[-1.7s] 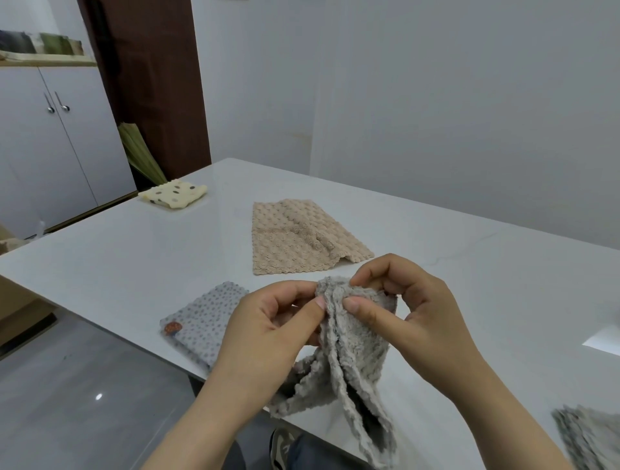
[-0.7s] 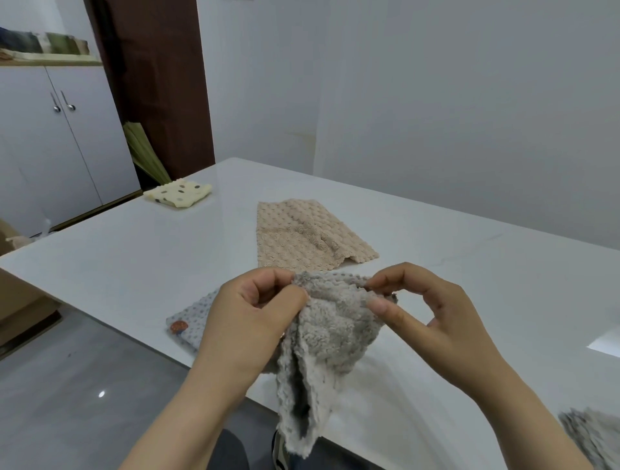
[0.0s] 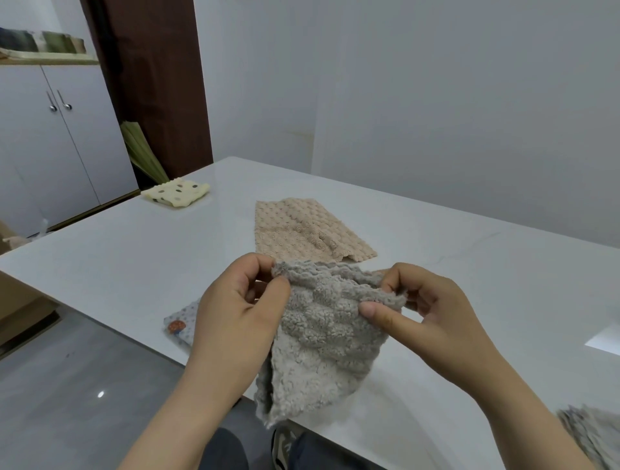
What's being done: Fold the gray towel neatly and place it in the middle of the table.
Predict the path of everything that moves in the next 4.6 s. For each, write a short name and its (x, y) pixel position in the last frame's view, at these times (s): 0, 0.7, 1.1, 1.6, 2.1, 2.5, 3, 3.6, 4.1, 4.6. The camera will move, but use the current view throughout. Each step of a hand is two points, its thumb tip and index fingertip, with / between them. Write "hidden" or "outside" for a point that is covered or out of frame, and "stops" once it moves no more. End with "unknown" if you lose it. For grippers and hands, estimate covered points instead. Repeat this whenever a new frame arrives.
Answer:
gray textured towel: (322, 337) (319, 329) (339, 353) (332, 364) (319, 329) (327, 318) (316, 303) (309, 255) (301, 201) (302, 180)
left hand: (288, 271)/(292, 279) (268, 260)/(280, 267) (279, 279)/(290, 274) (322, 305)/(295, 318) (301, 282)/(280, 294) (295, 283)/(304, 279) (273, 271)/(270, 287) (264, 243)/(251, 239) (275, 197)/(275, 184) (283, 176)/(282, 166)
right hand: (360, 310)/(386, 310) (346, 318)/(335, 303) (362, 308)/(354, 303) (343, 322)/(336, 300) (371, 301)/(343, 303) (379, 288)/(361, 279) (363, 293)/(356, 253) (354, 248)/(359, 225) (328, 205)/(333, 198) (321, 183)/(322, 178)

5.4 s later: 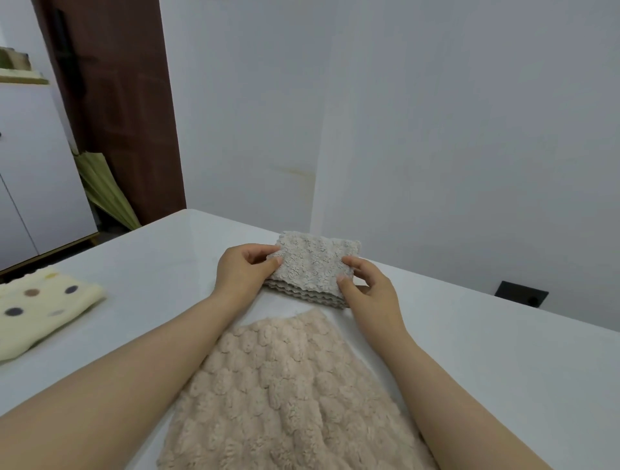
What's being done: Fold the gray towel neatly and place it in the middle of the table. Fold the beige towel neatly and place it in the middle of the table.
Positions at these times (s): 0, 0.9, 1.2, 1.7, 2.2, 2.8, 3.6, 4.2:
beige textured towel: (291, 402) (291, 402) (291, 402) (291, 402) (291, 402) (291, 402) (307, 442) (321, 467)
left hand: (281, 257)/(280, 247) (278, 257)/(281, 249) (273, 263)/(276, 258) (287, 369)/(302, 354) outside outside unknown
right hand: (341, 277)/(340, 258) (340, 280)/(344, 265) (356, 280)/(355, 269) (393, 391)/(386, 370) outside unknown

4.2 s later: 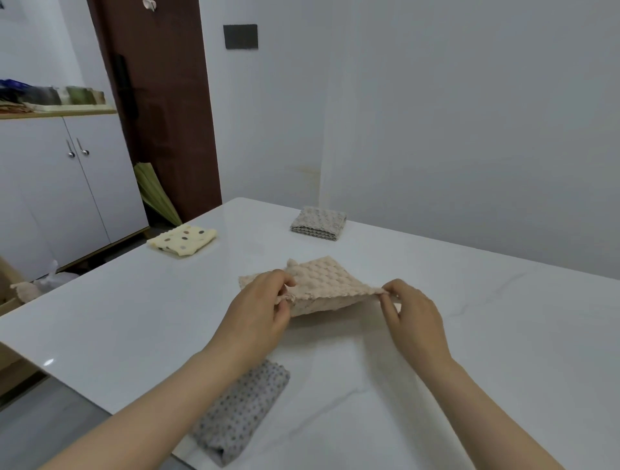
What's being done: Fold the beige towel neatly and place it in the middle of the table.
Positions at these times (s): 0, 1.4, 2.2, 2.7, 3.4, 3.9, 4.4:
beige textured towel: (322, 288) (345, 386) (348, 421) (348, 440) (345, 462) (345, 468) (346, 469)
left hand: (284, 292)/(295, 281) (299, 304)/(299, 308) (312, 378)/(307, 380) (316, 379)/(319, 377) (310, 389)/(323, 389) (311, 396)/(328, 394) (318, 403)/(334, 399)
right hand: (383, 291)/(380, 298) (440, 321)/(437, 316) (410, 391)/(399, 376) (382, 398)/(391, 405) (329, 398)/(335, 407) (325, 403)/(331, 411) (324, 402)/(331, 407)

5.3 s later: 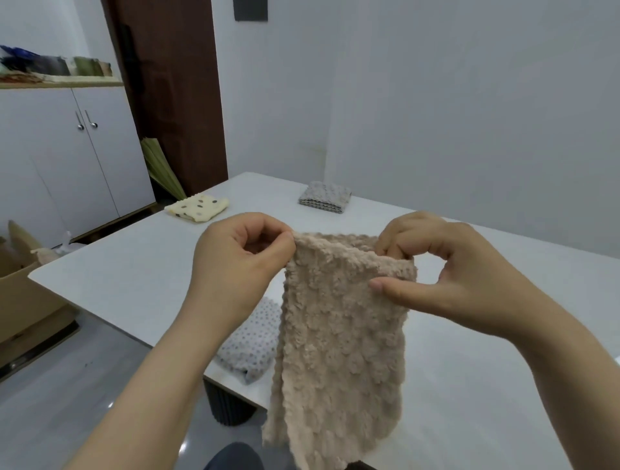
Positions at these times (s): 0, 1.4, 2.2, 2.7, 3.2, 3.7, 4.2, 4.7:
beige textured towel: (339, 347) (352, 315) (358, 327) (361, 330) (370, 323) (392, 306) (405, 302) (398, 327)
left hand: (287, 234)/(299, 240) (308, 198)/(320, 197) (354, 282)/(342, 271) (356, 289)/(354, 285) (358, 302)/(354, 299) (339, 343)/(333, 355) (307, 322)/(309, 324) (295, 302)/(289, 303)
right hand: (370, 285)/(402, 284) (428, 253)/(414, 217) (395, 238)/(396, 242) (387, 237)/(382, 237) (398, 217)/(396, 206) (436, 196)/(437, 183) (480, 196)/(489, 182) (502, 237)/(512, 229)

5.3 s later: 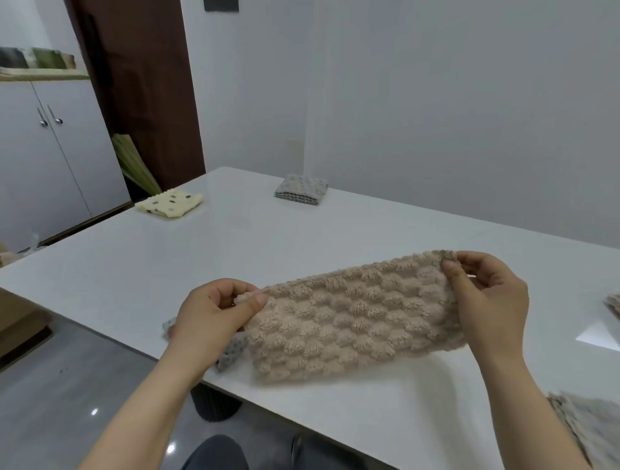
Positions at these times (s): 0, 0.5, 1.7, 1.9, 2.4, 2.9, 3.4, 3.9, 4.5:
beige textured towel: (354, 318) (362, 323) (329, 357) (324, 356) (322, 355) (324, 360) (308, 353) (308, 350) (326, 339)
left hand: (265, 295)/(263, 298) (273, 280)/(276, 286) (321, 313)/(323, 297) (316, 314)/(317, 306) (309, 303)/(310, 297) (313, 312)/(315, 299) (286, 300)/(292, 300) (264, 288)/(272, 288) (269, 291)/(278, 287)
right hand: (446, 259)/(448, 256) (443, 260)/(443, 268) (345, 316)/(326, 289) (328, 320)/(325, 301) (320, 309)/(336, 313) (320, 309)/(329, 311) (329, 328)/(339, 306) (350, 321)/(368, 322) (357, 283)/(363, 270)

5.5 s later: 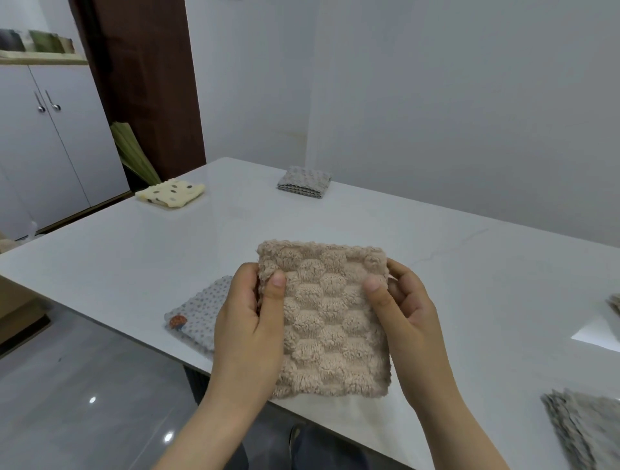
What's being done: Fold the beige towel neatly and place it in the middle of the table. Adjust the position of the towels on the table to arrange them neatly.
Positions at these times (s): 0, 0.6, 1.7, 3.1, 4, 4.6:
beige textured towel: (325, 318) (326, 310) (448, 260) (486, 223) (486, 222) (500, 220)
left hand: (279, 270)/(277, 297) (280, 264)/(277, 292) (413, 252)/(413, 236) (467, 221)/(460, 210) (468, 220)/(460, 214) (454, 264)/(452, 256)
right hand: (364, 280)/(368, 260) (364, 282)/(359, 297) (470, 257)/(475, 246) (506, 226)/(513, 223) (508, 226)/(511, 222) (521, 268)/(525, 262)

